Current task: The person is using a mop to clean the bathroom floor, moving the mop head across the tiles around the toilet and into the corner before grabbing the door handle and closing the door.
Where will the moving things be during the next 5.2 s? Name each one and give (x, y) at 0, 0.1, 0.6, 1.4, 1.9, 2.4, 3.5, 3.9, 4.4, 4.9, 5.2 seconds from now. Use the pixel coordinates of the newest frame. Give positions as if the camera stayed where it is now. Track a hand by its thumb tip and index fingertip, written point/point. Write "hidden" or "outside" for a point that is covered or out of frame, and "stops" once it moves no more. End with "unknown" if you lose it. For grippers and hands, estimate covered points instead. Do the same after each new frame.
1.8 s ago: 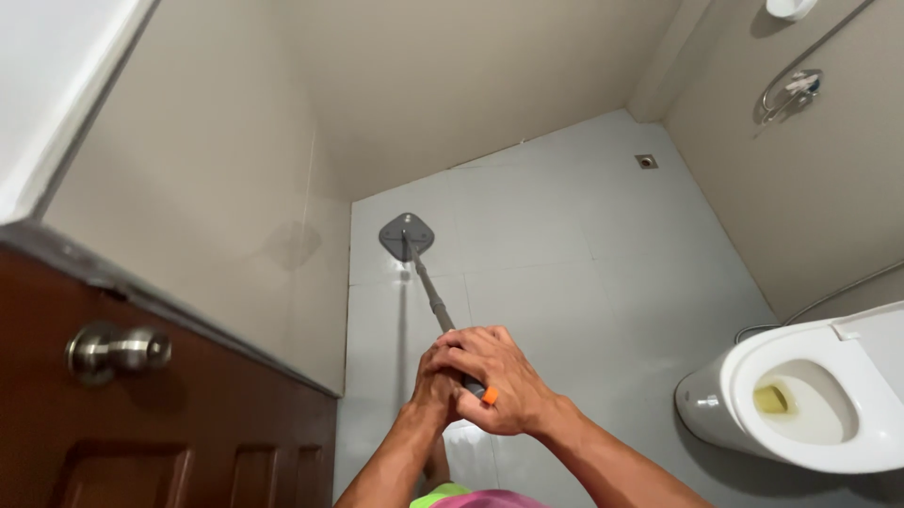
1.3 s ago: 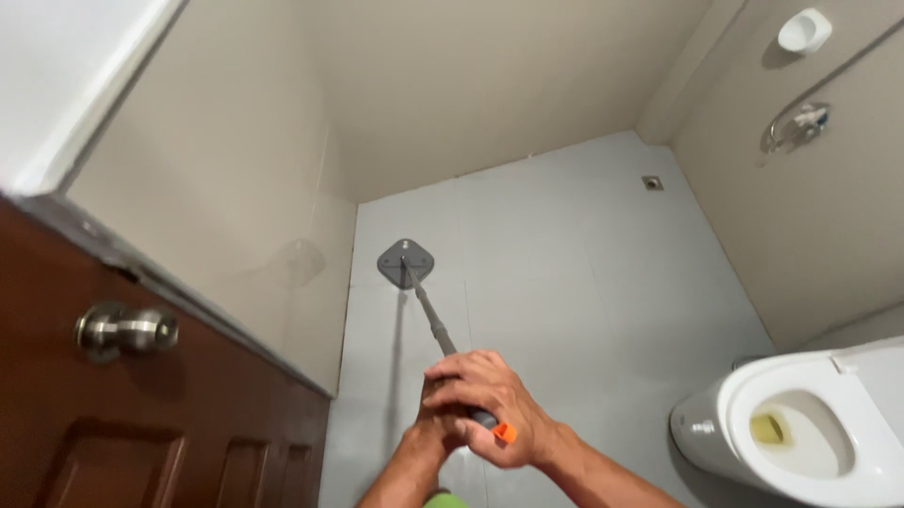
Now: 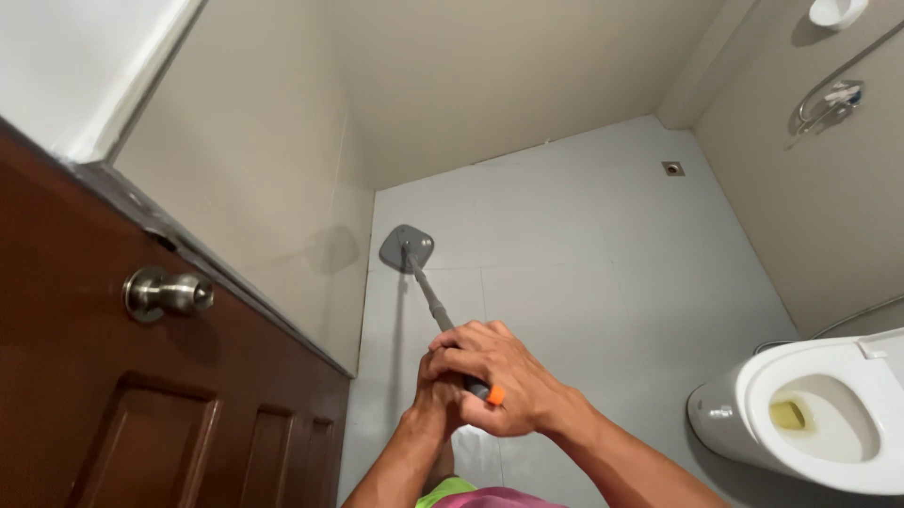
grey flat mop with orange loop: (436, 309) (436, 314) (430, 259) (435, 278) (457, 339) (450, 246) (509, 315) (500, 237) (495, 204) (544, 246) (561, 271)
left hand: (495, 375)/(483, 359) (497, 379)/(485, 364) (478, 335)/(471, 320) (481, 352)/(473, 332) (490, 448)/(478, 435) (477, 325)/(476, 298) (543, 392)/(537, 367) (525, 307)/(522, 287) (512, 271)/(516, 252) (578, 328)/(573, 306) (588, 353)/(585, 329)
right hand: (476, 409)/(436, 380) (476, 416)/(437, 386) (462, 338)/(430, 312) (454, 358)/(429, 333) (459, 464)/(436, 425) (443, 304)/(430, 293) (511, 387)/(501, 368) (495, 289)/(485, 277) (486, 240)/(481, 230) (548, 300)/(543, 283) (567, 325)/(559, 308)

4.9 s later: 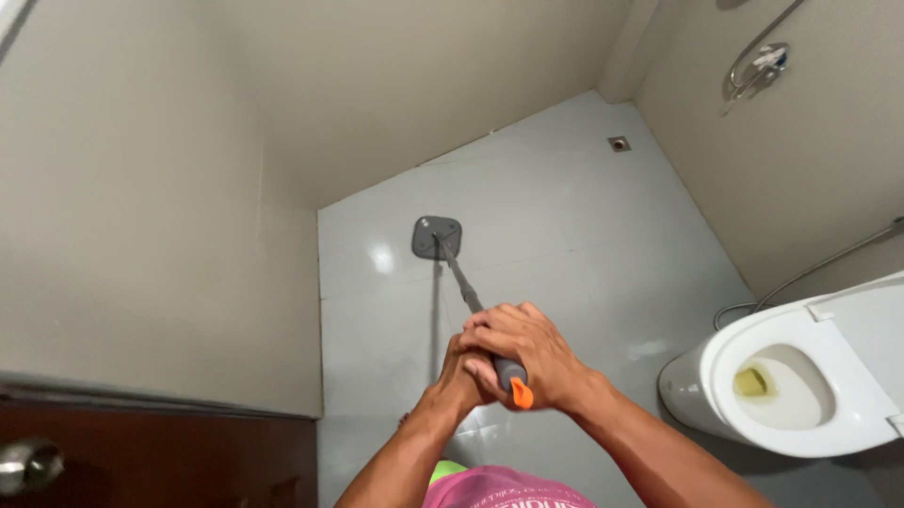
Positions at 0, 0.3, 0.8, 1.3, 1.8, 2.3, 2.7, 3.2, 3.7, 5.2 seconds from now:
grey flat mop with orange loop: (468, 295) (490, 317) (478, 228) (468, 150) (473, 150) (479, 171) (466, 167) (349, 133) (280, 169) (136, 336)
brown wooden door with metal knob: (162, 460) (162, 460) (162, 460) (162, 460) (162, 460) (162, 460) (162, 460) (162, 460) (162, 460) outside
left hand: (518, 370)/(511, 344) (533, 391)/(527, 364) (513, 297)/(510, 279) (490, 213)/(493, 200) (504, 207)/(502, 191) (527, 194)/(512, 196) (501, 126)/(473, 150) (382, 201)/(361, 175) (306, 234)/(299, 220) outside
right hand: (472, 369)/(464, 350) (496, 393)/(485, 375) (483, 282)/(475, 269) (465, 187)/(460, 177) (467, 184)/(463, 174) (496, 215)/(481, 153) (438, 203)/(442, 197) (346, 155)/(342, 140) (254, 196)/(269, 211) (118, 374)/(158, 358)

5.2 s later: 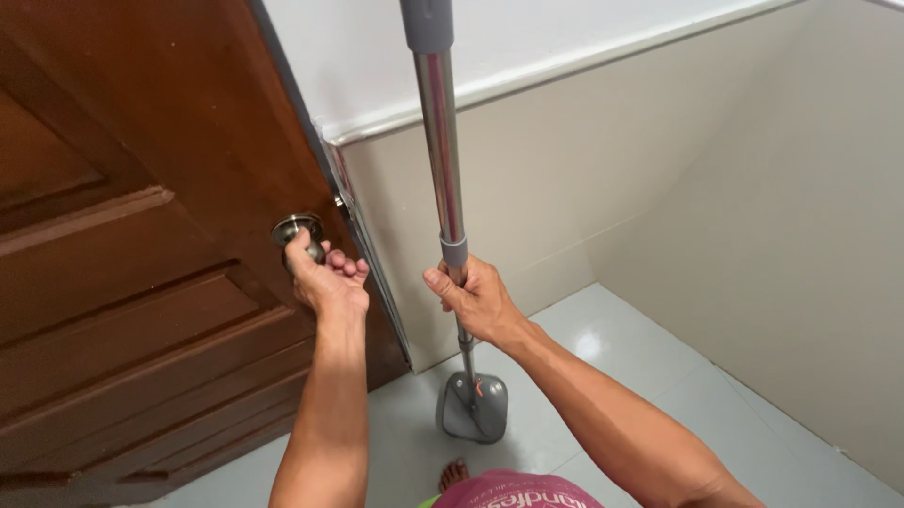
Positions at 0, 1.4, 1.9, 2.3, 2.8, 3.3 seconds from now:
grey flat mop with orange loop: (456, 268) (415, 272) (315, 289) (294, 285) (257, 364) outside
brown wooden door with metal knob: (177, 247) (146, 298) (68, 340) (99, 325) (128, 356) outside
left hand: (298, 229)/(323, 246) (335, 243)/(335, 256) (248, 274)/(250, 287) (248, 289)/(263, 303) (226, 378)/(235, 371) outside
right hand: (427, 273)/(442, 286) (383, 286)/(388, 288) (287, 314)/(277, 308) (270, 315)/(261, 310) (231, 402)/(222, 397) outside

